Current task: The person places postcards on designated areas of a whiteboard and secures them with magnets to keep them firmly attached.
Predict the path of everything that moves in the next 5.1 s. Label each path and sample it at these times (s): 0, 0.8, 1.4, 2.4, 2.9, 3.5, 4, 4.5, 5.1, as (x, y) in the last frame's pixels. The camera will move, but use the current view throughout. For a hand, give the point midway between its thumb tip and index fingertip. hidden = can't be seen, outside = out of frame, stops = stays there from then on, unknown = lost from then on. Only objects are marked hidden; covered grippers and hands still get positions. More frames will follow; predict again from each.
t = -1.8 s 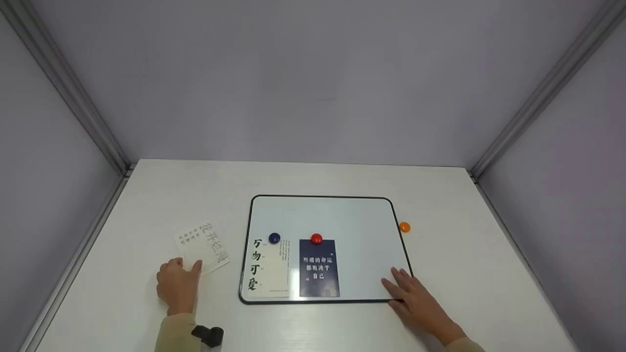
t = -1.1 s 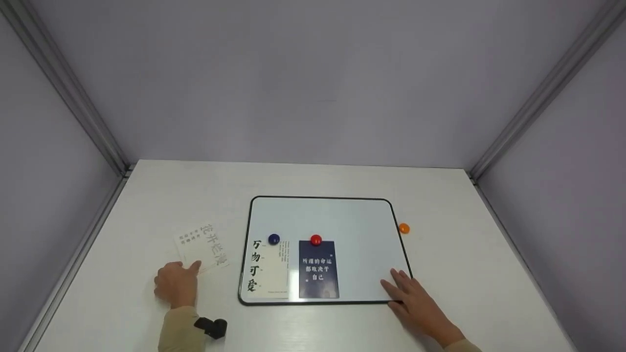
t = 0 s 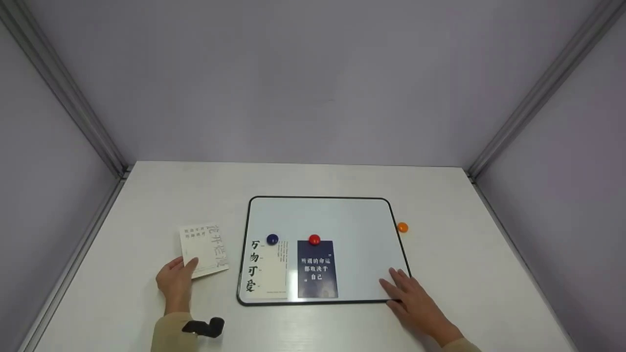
white postcard with grey Chinese lettering: (203, 250) (209, 249) (214, 246) (222, 245) (230, 244) (239, 244) (244, 244) (253, 244) (265, 246)
left hand: (191, 256) (196, 255) (202, 254) (210, 253) (218, 251) (227, 251) (233, 250) (241, 250) (253, 250)

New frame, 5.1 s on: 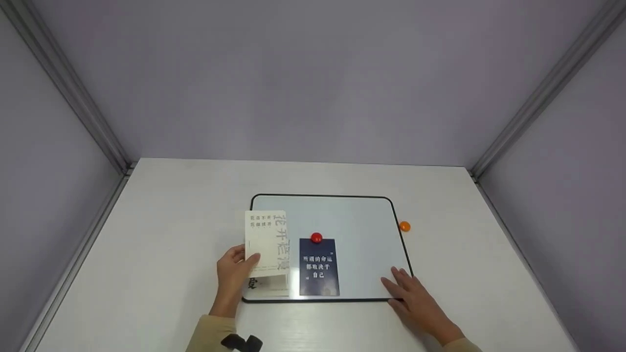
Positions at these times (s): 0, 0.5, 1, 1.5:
white postcard with grey Chinese lettering: (267, 243) (278, 244) (281, 244) (289, 246)
left hand: (255, 248) (265, 248) (270, 249) (278, 249)

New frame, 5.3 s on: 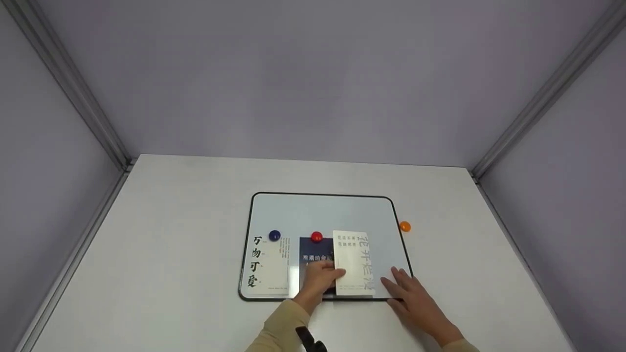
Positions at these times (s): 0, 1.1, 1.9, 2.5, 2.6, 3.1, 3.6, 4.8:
left hand: (344, 266) (346, 272) (349, 270) (348, 269) (348, 269) (350, 270) (360, 285) (358, 297)

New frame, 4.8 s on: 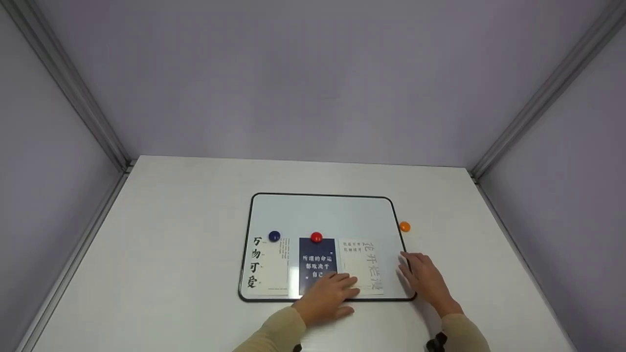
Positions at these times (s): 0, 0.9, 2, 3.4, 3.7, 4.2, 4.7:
right hand: (399, 258) (406, 237) (407, 227) (408, 228) (408, 228) (405, 228) (399, 227)

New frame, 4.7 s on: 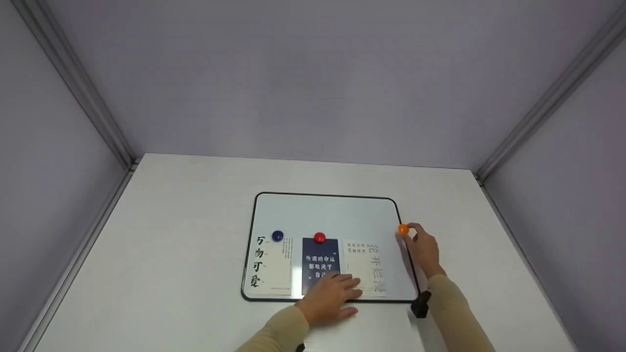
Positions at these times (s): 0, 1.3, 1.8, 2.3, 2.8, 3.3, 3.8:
orange round magnet: (403, 230) (383, 230) (377, 230) (370, 232) (364, 234) (362, 236) (360, 238)
right hand: (403, 229) (384, 230) (377, 230) (370, 232) (364, 232) (361, 235) (360, 236)

